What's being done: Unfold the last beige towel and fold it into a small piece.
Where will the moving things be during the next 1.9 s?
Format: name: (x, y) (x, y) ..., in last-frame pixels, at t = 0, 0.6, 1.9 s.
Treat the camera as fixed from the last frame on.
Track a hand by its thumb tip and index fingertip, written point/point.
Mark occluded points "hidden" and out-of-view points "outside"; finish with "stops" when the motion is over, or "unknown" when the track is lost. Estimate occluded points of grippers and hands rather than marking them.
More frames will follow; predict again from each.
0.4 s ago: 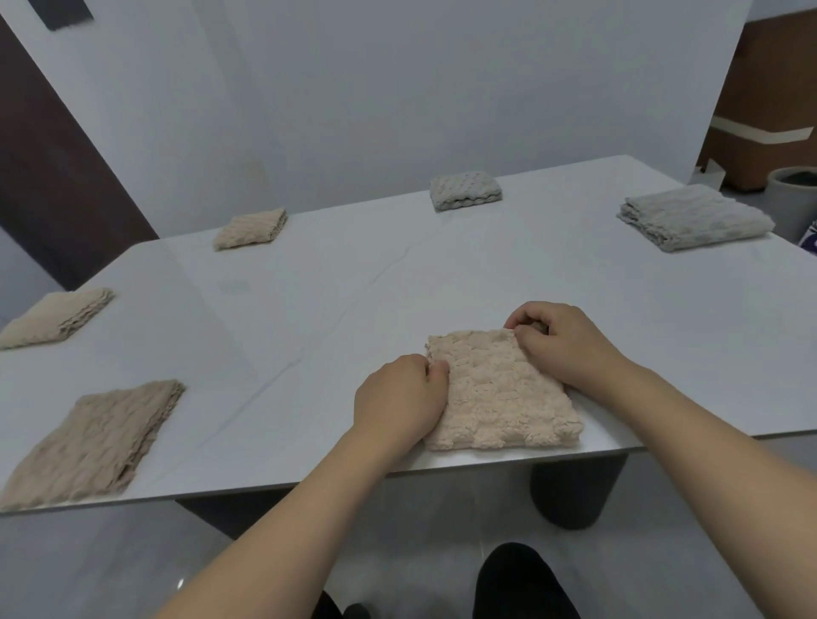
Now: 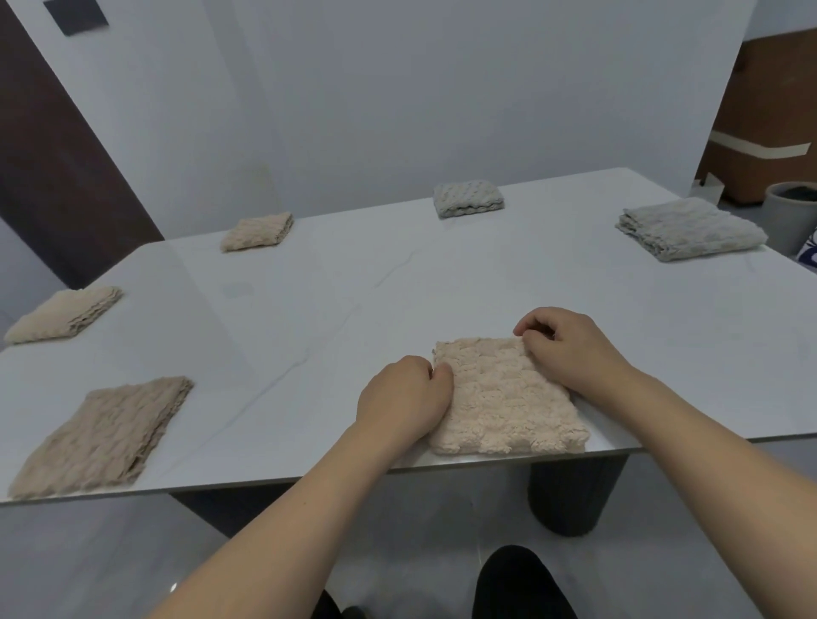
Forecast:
left hand: (439, 361)/(422, 395) (385, 330)/(379, 357) (402, 164)/(379, 153)
right hand: (532, 332)/(513, 334) (531, 300)/(527, 286) (497, 137)/(494, 131)

